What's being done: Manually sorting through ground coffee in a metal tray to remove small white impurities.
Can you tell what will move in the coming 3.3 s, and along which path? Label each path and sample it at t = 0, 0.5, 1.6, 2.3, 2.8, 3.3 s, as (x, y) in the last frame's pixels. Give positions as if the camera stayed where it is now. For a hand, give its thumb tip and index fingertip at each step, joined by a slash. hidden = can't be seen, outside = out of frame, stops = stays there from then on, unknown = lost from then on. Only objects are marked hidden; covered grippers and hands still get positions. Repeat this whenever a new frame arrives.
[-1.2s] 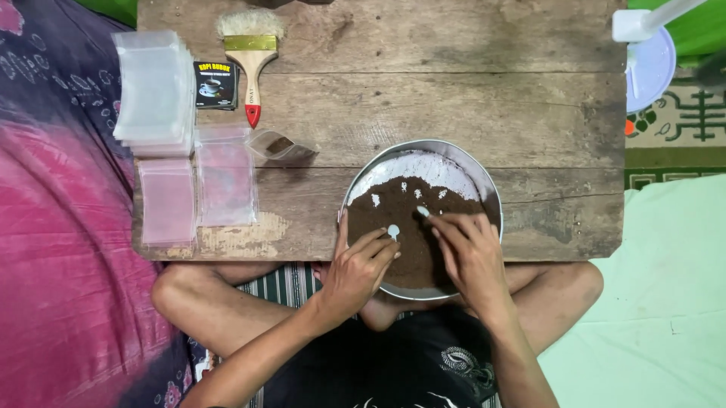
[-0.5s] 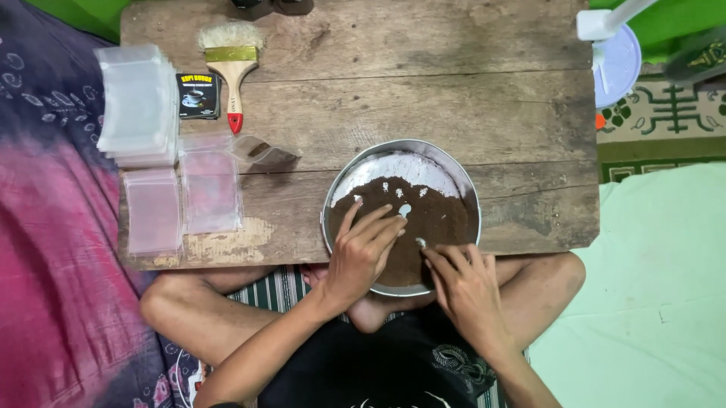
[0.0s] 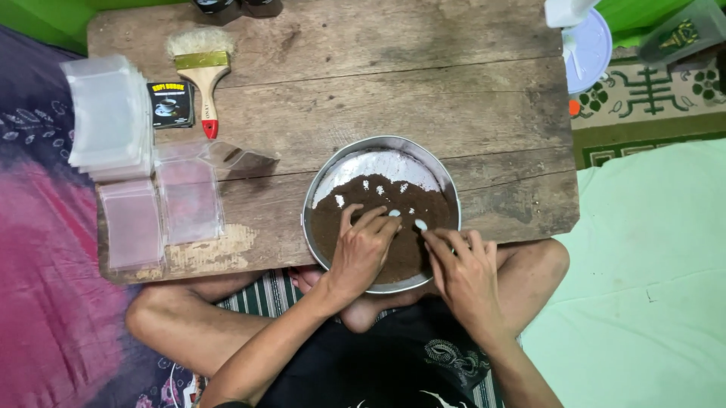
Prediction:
small white plastic spoon: (394, 213) (415, 231) hidden hidden hidden hidden
small white plastic spoon: (421, 226) (434, 218) hidden (405, 220) hidden hidden
left hand: (390, 232)/(397, 218) (413, 251)/(419, 249) (380, 247)/(384, 243) (374, 243)/(378, 239) (371, 237)/(374, 224) (359, 236)/(361, 226)
right hand: (430, 251)/(427, 228) (442, 242)/(434, 231) (409, 245)/(401, 241) (408, 233)/(405, 229) (412, 238)/(410, 222) (399, 234)/(400, 215)

